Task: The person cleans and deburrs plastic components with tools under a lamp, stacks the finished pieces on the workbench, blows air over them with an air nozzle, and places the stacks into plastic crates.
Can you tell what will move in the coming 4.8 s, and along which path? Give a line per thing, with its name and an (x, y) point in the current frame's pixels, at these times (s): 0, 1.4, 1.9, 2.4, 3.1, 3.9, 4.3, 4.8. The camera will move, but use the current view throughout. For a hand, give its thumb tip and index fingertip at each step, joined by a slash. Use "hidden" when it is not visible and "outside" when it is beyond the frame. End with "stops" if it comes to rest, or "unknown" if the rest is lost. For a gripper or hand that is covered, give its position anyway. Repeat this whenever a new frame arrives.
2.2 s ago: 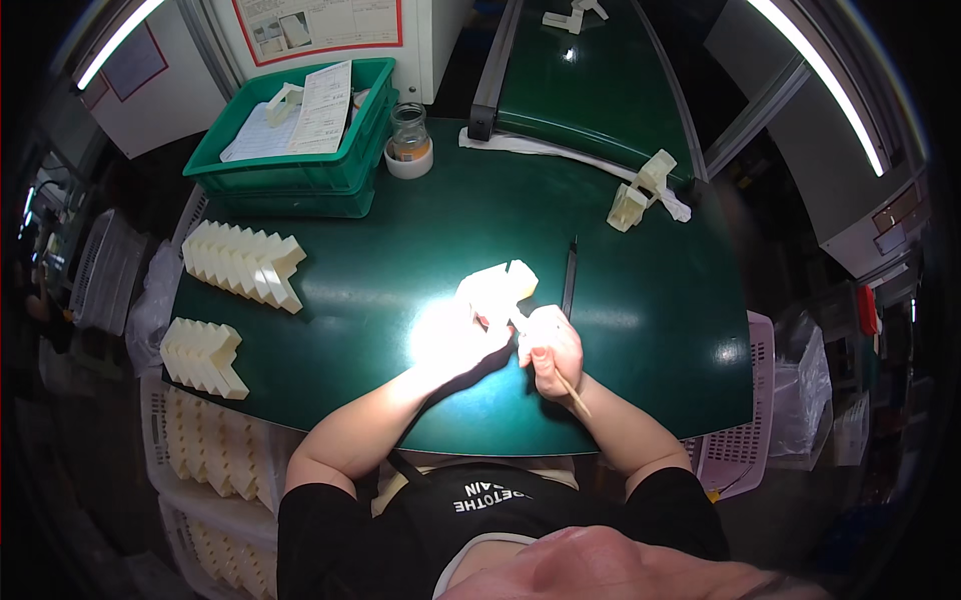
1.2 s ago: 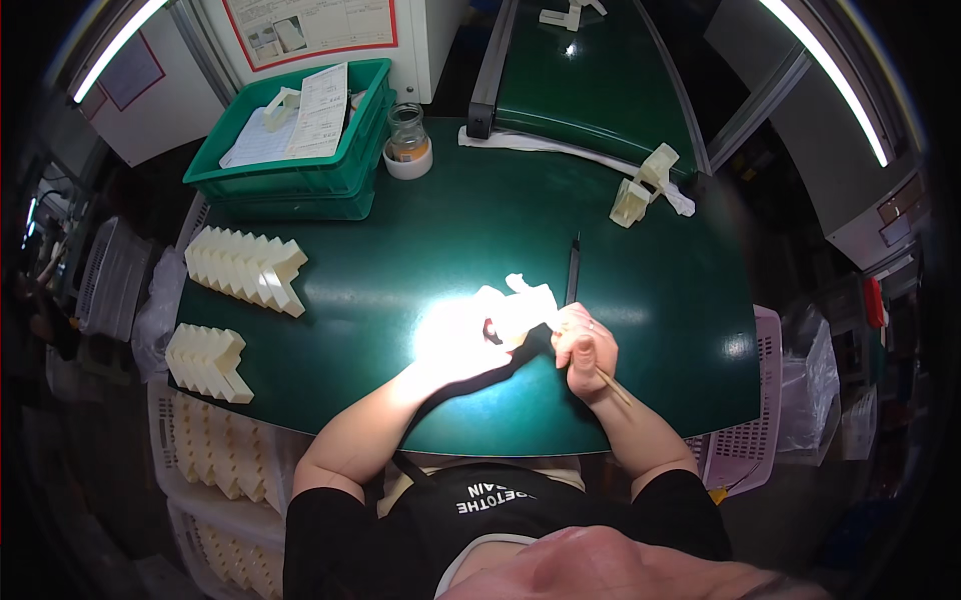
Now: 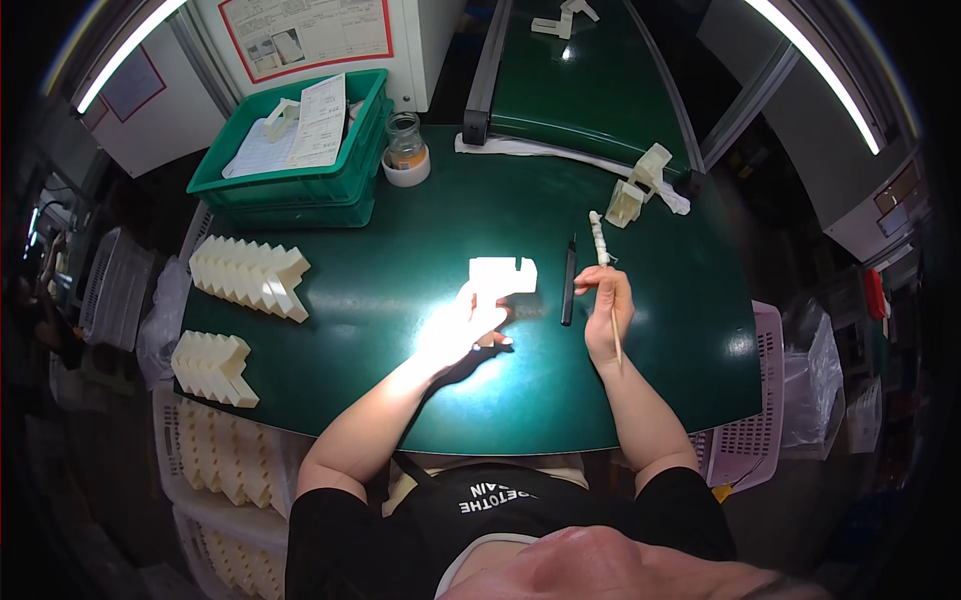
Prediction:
wooden stick with white cloth tip: (608, 288) (641, 244) (650, 249) (565, 299) (540, 356) (555, 312) (546, 335) (588, 289)
cream L-shaped plastic part: (500, 282) (393, 336) (244, 373) stops
cream L-shaped plastic part: (626, 202) (612, 226) (615, 232) (507, 296) (492, 288) (482, 290) (487, 293) (489, 296)
left hand: (499, 315)/(494, 288) (374, 364)/(367, 352) (298, 409)/(268, 398) (522, 332)/(514, 284) (504, 328)/(491, 309) (497, 323)/(484, 288) (499, 319)/(485, 281) (497, 340)/(499, 320)
right hand: (605, 280)/(589, 284) (619, 231)/(625, 225) (619, 240)/(625, 231) (554, 294)/(533, 277) (532, 347)/(528, 357) (553, 320)/(547, 337) (537, 336)/(538, 348) (617, 281)/(594, 313)

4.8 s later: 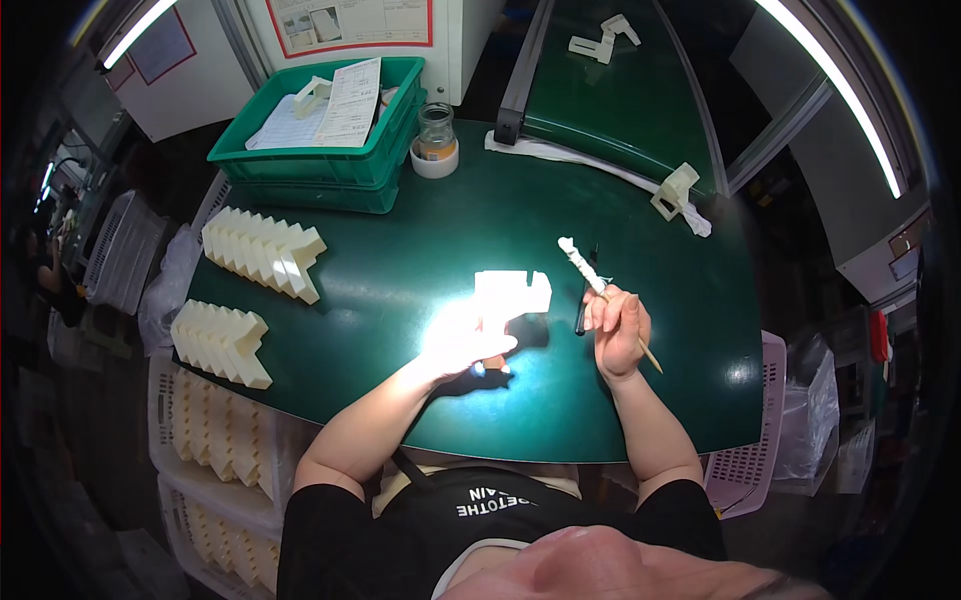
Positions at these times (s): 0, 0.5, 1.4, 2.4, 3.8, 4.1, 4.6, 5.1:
wooden stick with white cloth tip: (608, 301) (594, 320) (699, 198) (677, 277) (669, 269) (663, 268) (647, 283) (605, 305)
cream L-shaped plastic part: (509, 297) (512, 303) (538, 323) (515, 281) (413, 354) (279, 354) (264, 354) (264, 354)
cream L-shaped plastic part: (676, 190) (676, 190) (674, 194) (640, 259) (629, 250) (624, 249) (610, 276) (537, 322)
left hand: (510, 342)/(514, 323) (518, 342)/(513, 327) (544, 362)/(539, 332) (460, 277)/(534, 297) (383, 351)/(379, 343) (292, 391)/(279, 382) (423, 396)/(432, 373) (528, 329)/(525, 327)
right hand: (638, 296)/(611, 326) (619, 296)/(607, 343) (670, 194)/(683, 174) (636, 266)/(657, 266) (635, 262)/(645, 255) (631, 262)/(640, 256) (620, 298)/(622, 264) (578, 323)/(569, 299)

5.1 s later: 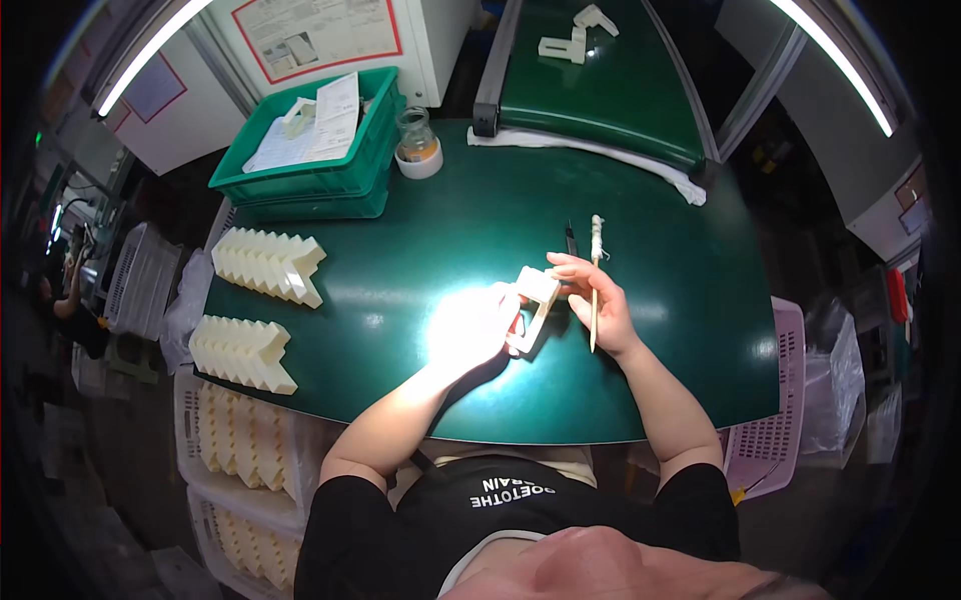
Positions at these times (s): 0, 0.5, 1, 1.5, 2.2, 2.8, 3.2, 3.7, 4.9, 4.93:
wooden stick with white cloth tip: (595, 280) (591, 293) (592, 288) (572, 318) (603, 304) (609, 300) (588, 342) (579, 319) (630, 244) (631, 243)
cream L-shaped plastic part: (532, 304) (527, 306) (529, 296) (501, 286) (515, 293) (515, 292) (523, 300) (519, 302) (446, 297) (428, 306)
left hand: (521, 312)/(520, 311) (504, 294)/(549, 302) (501, 296)/(543, 300) (530, 330)/(510, 310) (530, 339)/(521, 335) (527, 333)/(521, 326) (522, 325)/(509, 304) (525, 335)/(513, 313) (446, 308)/(474, 300) (426, 314)/(457, 311)
right hand: (570, 301)/(556, 277) (560, 301)/(552, 276) (582, 286)/(562, 265) (573, 325)/(566, 340) (623, 280)/(606, 324) (631, 266)/(624, 319) (588, 339)/(576, 359) (577, 314)/(579, 340) (614, 240)/(604, 250) (613, 241)/(604, 250)

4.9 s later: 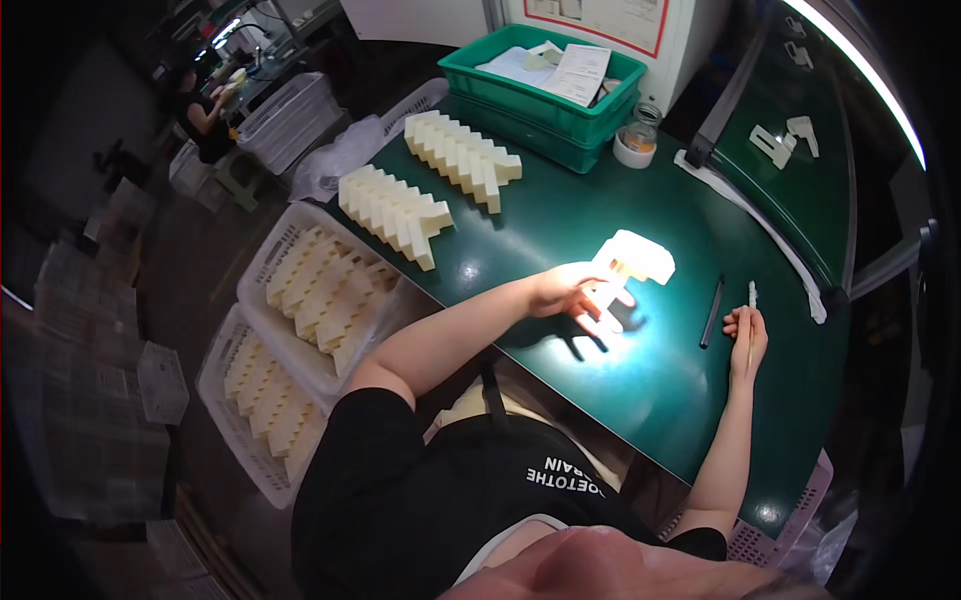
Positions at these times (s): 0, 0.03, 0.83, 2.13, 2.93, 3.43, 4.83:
wooden stick with white cloth tip: (751, 322) (752, 322) (749, 319) (741, 312) (742, 302) stops
cream L-shaped plastic part: (629, 264) (613, 262) (433, 245) (433, 245) hidden hidden hidden
nested stack of cream plastic parts: (392, 211) (392, 211) (392, 211) (413, 221) (575, 285) (627, 345) (657, 497)
left hand: (611, 277)/(628, 287) (593, 272)/(611, 287) (411, 286)/(400, 273) (370, 221)/(354, 213) (522, 295)/(509, 257) (564, 305)/(565, 287) (628, 502)/(660, 494)
right hand: (746, 308)/(734, 312) (745, 308)/(734, 312) (741, 309)/(732, 313) (685, 322)/(681, 303) (649, 369)/(662, 340) (648, 400)/(646, 405) (608, 501)/(623, 489)

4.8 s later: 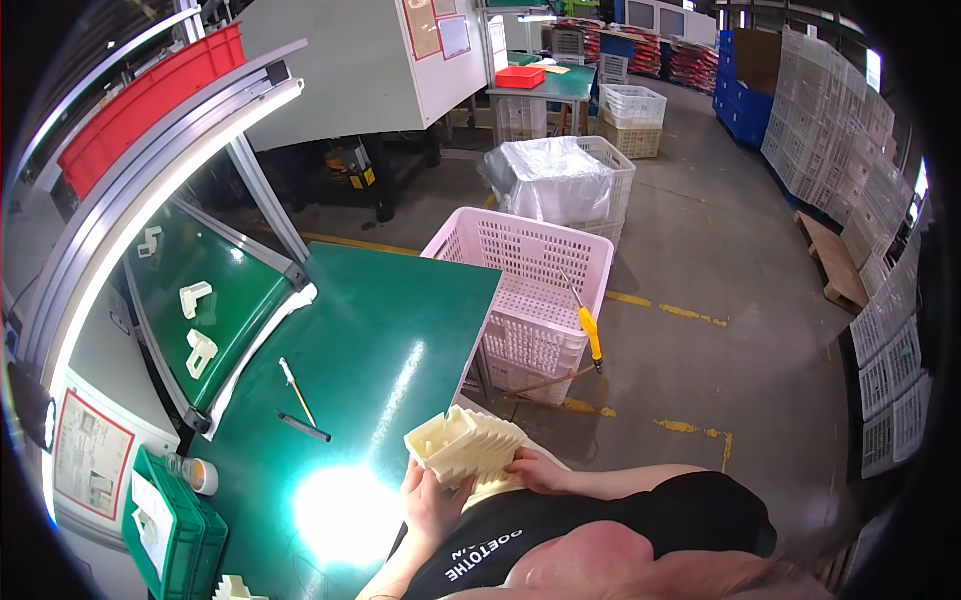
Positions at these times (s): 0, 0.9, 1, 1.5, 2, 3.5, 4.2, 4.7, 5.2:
nested stack of cream plastic parts: (467, 446) (449, 448) (451, 445) (438, 444) (436, 449) (441, 460) (353, 464) outside outside
yellow air blow gun: (587, 324) (598, 309) (617, 298) (611, 458) (602, 449) (590, 328) (590, 328) hidden hidden
left hand: (471, 478)/(449, 457) (457, 476)/(429, 460) (461, 475)/(432, 458) (461, 471)/(428, 456) (457, 475)/(428, 461) (450, 486)/(415, 472) (371, 509)/(340, 503) outside outside
right hand: (505, 468)/(493, 456) (593, 316)/(606, 315) (613, 299)/(614, 308) (611, 476)/(621, 466) (596, 470)/(612, 457) (509, 483)/(498, 470) (442, 450)/(440, 443) (383, 563)/(380, 562) outside

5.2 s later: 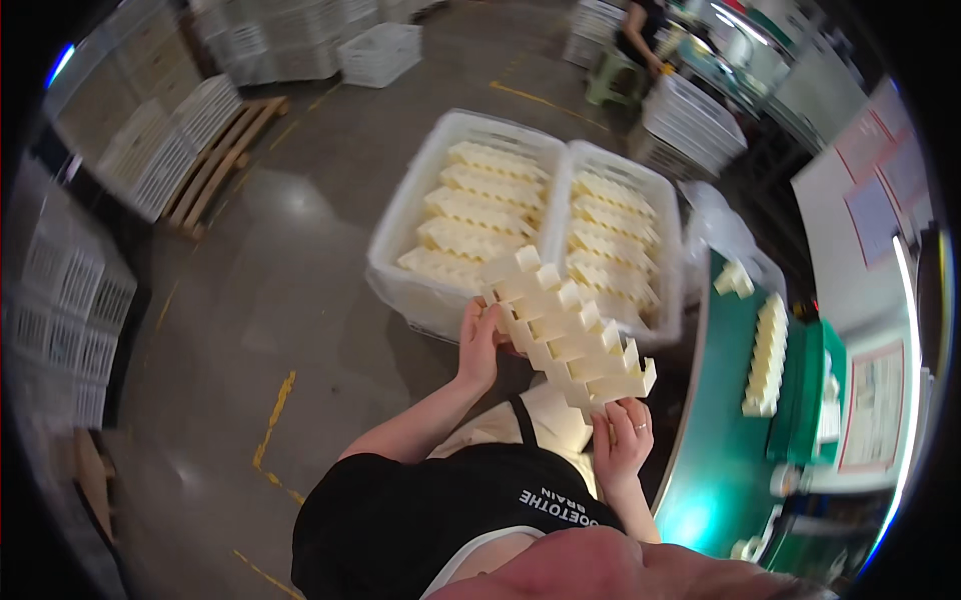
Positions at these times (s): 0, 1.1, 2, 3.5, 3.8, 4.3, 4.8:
nested stack of cream plastic parts: (566, 328) (558, 336) (525, 349) (525, 364) (527, 367) (516, 337) (480, 303)
left hand: (493, 307)/(500, 300) (478, 317)/(491, 316) (449, 333)/(466, 327) (472, 332)/(496, 330) (478, 335)/(505, 333) (476, 302)/(504, 300) (457, 282)/(477, 276)
right hand: (598, 414)/(606, 407) (604, 397)/(609, 381) (576, 417)/(578, 400) (563, 442)/(566, 427) (565, 446)/(568, 431) (545, 413)/(539, 396) (499, 369)/(494, 352)

